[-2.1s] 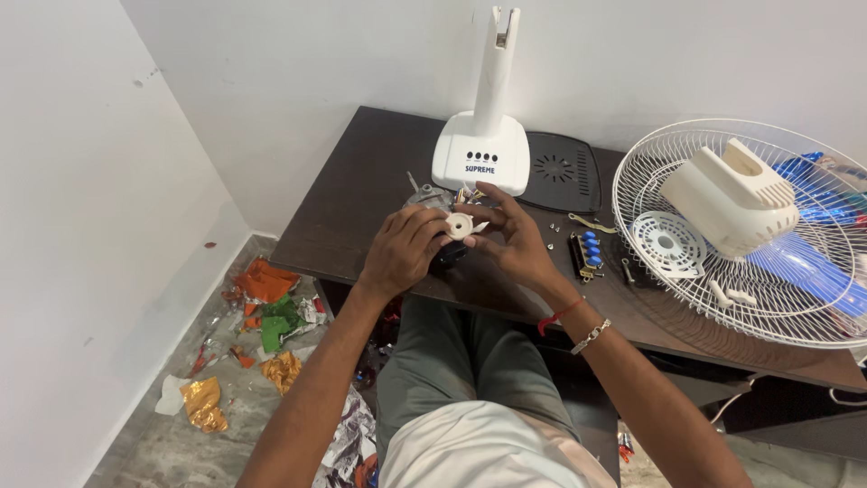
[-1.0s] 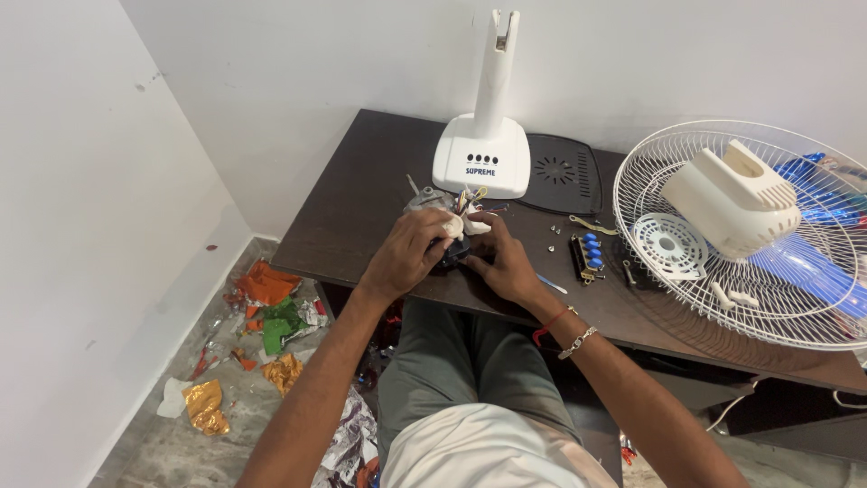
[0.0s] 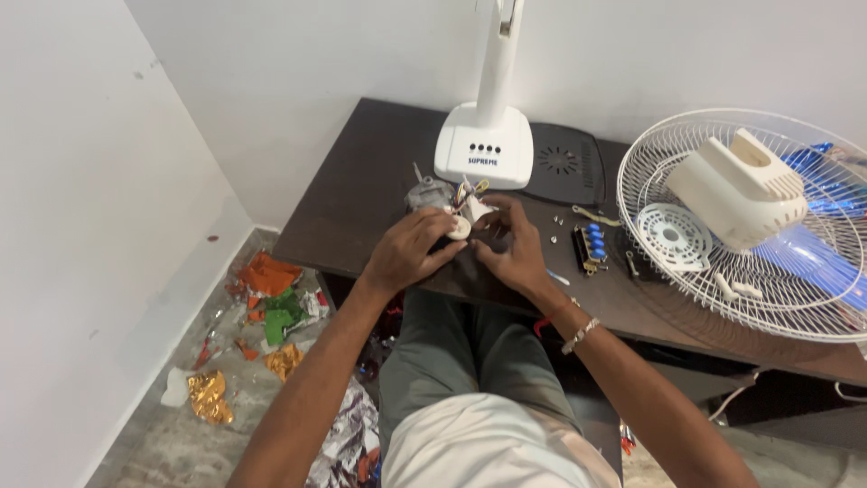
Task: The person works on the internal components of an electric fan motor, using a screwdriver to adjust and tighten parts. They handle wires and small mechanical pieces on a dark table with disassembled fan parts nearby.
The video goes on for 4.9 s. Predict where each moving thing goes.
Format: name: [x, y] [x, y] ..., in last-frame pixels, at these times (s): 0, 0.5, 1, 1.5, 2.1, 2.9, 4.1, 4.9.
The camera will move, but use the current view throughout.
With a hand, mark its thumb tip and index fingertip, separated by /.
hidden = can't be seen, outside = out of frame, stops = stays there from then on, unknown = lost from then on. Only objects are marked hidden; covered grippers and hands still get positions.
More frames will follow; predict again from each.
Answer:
metal fan motor with wires: [440, 207] [441, 212] [445, 221] [449, 223] [447, 223] [445, 224] [443, 217] [444, 216]
round white plastic gear: [459, 228] [456, 228] [470, 217] [507, 205] [474, 221] [474, 219] [470, 219] [462, 224]
left hand: [463, 246]/[452, 224] [452, 251]/[444, 221] [474, 261]/[454, 198] [459, 244]/[450, 202] [464, 247]/[447, 202] [463, 248]/[448, 201] [460, 222]/[443, 200] [462, 233]/[446, 195]
right hand: [475, 243]/[487, 200] [464, 244]/[463, 217] [472, 235]/[479, 217] [501, 215]/[513, 192] [474, 238]/[485, 205] [471, 234]/[484, 210] [487, 240]/[488, 215] [475, 246]/[476, 200]

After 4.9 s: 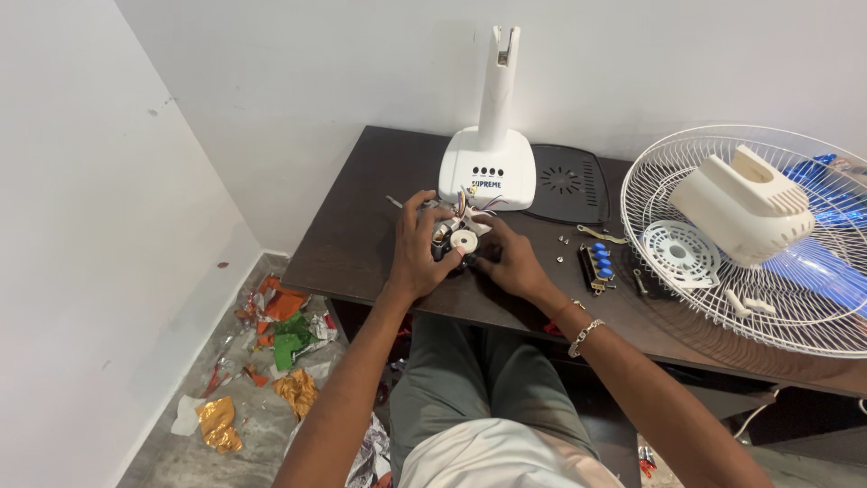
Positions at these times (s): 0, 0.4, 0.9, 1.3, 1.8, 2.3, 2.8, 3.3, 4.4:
left hand: [464, 250]/[447, 213] [468, 251]/[449, 220] [467, 252]/[459, 236] [466, 255]/[463, 235] [468, 257]/[467, 236] [470, 254]/[418, 191] [465, 252]/[419, 200] [467, 264]/[423, 204] [475, 251]/[429, 193]
right hand: [477, 262]/[477, 216] [475, 262]/[483, 215] [481, 257]/[490, 215] [480, 260]/[478, 216] [490, 237]/[477, 233] [478, 229]/[473, 236] [481, 227]/[474, 233] [483, 219]/[477, 227] [485, 222]/[485, 220]

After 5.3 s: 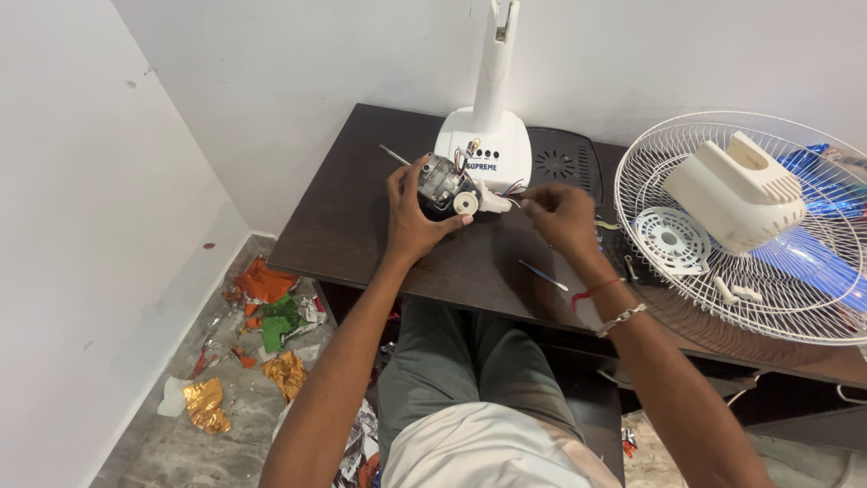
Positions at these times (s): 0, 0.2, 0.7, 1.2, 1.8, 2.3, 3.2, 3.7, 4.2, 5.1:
metal fan motor with wires: [444, 186] [445, 188] [445, 199] [441, 199] [444, 202] [449, 207] [454, 217] stops
round white plastic gear: [466, 205] [470, 207] [475, 205] [473, 208] [474, 219] [479, 219] [477, 219] [474, 230] stops
small metal screw: [554, 246] [554, 246] [554, 244] [531, 198] hidden hidden hidden hidden hidden hidden
left hand: [471, 221]/[425, 157] [467, 210]/[428, 164] [455, 205]/[422, 180] [455, 203]/[419, 179] [453, 211]/[433, 176] [459, 213]/[432, 178] [479, 238]/[466, 215] [480, 248]/[464, 223] stops
right hand: [526, 202]/[528, 199] [561, 200]/[561, 191] [565, 241]/[552, 231] [542, 193]/[528, 192] [501, 215]/[498, 203] [496, 218]/[497, 208] [511, 198]/[507, 212] [483, 216]/[484, 224] [483, 214]/[481, 220] [526, 213]/[533, 192]

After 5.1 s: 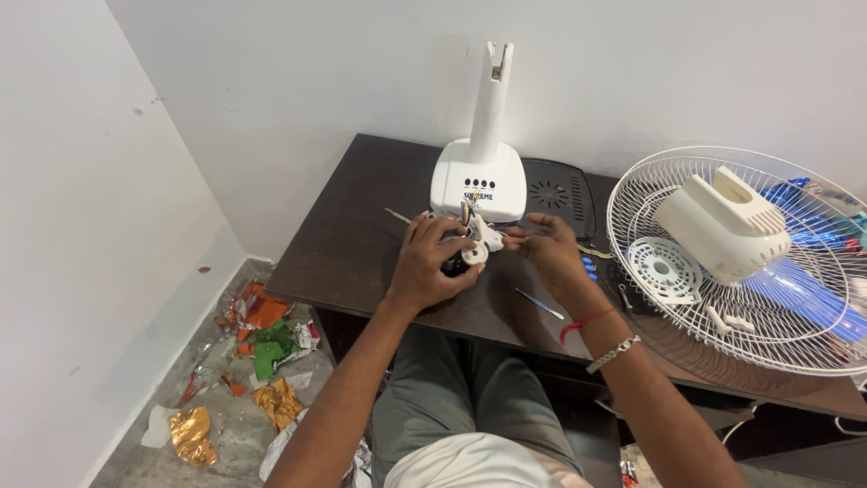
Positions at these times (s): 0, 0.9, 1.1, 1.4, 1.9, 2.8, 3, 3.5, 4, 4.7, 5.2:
round white plastic gear: [474, 252] [481, 248] [479, 249] [479, 248] [478, 244] [476, 243] [477, 244] [475, 242] [476, 241] stops
left hand: [479, 269]/[469, 248] [478, 265]/[474, 246] [481, 267]/[472, 248] [480, 264]/[470, 247] [482, 261]/[463, 233] [481, 259]/[463, 221] [476, 257]/[464, 221] [484, 261]/[462, 222] [484, 258]/[462, 221] [480, 252]/[462, 221] [480, 250]/[465, 220]
right hand: [524, 237]/[531, 217] [491, 241]/[492, 227] [491, 244]/[489, 227] [489, 246]/[485, 232] [494, 240]/[491, 224] [499, 262]/[525, 237] [506, 253]/[530, 229] [497, 255]/[521, 230] [507, 240]/[531, 222] [500, 253]/[527, 233] [490, 237]/[514, 208]

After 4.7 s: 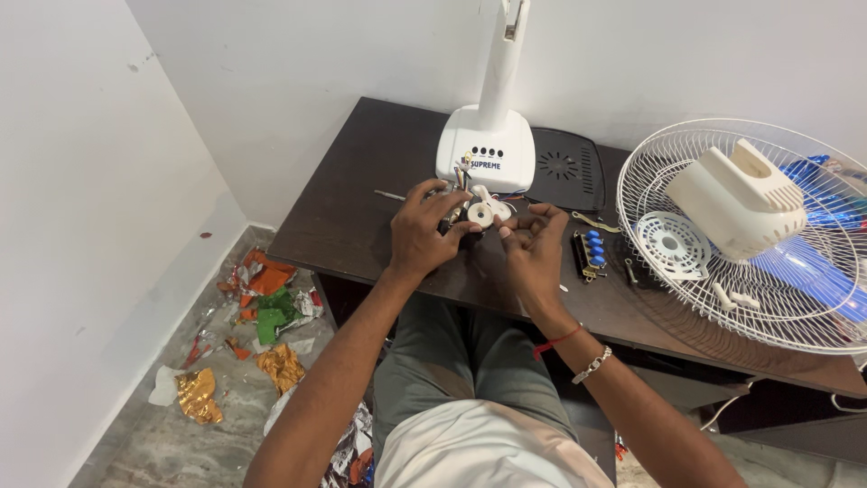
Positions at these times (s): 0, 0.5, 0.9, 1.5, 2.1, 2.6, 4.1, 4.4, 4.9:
metal fan motor with wires: [451, 210] [451, 213] [453, 215] [454, 216] [454, 213] [448, 209] [455, 214] [459, 219] [463, 223]
round white plastic gear: [480, 214] [484, 210] [486, 211] [486, 210] [490, 211] [483, 211] [491, 216] [495, 221] [499, 228]
left hand: [484, 228]/[466, 195] [484, 226]/[470, 195] [482, 229]/[472, 199] [478, 230]/[475, 200] [479, 225]/[467, 192] [468, 219]/[449, 181] [482, 235]/[441, 191] [483, 243]/[451, 191] [483, 252]/[462, 194]
right hand: [504, 229]/[533, 210] [494, 213]/[521, 183] [493, 210]/[518, 180] [491, 212]/[523, 174] [505, 202]/[528, 177] [507, 227]/[511, 222] [505, 223]/[506, 214] [505, 215]/[505, 208] [513, 231]/[511, 225]

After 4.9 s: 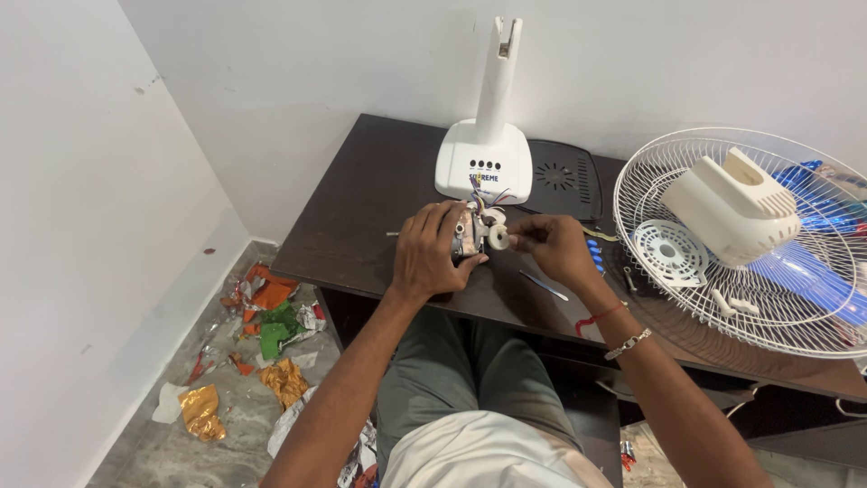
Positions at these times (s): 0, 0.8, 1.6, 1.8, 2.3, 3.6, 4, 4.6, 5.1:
thin blue screwdriver: [545, 285] [545, 285] [545, 285] [545, 285] [545, 285] [545, 285] [545, 285] [526, 279] [533, 228]
right hand: [513, 240]/[510, 234] [505, 236]/[528, 207] [510, 246]/[522, 226] [512, 245]/[511, 234] [503, 248]/[507, 234] [506, 243]/[510, 236] [520, 247]/[528, 239] [541, 286]/[552, 281] [535, 229]/[527, 214]

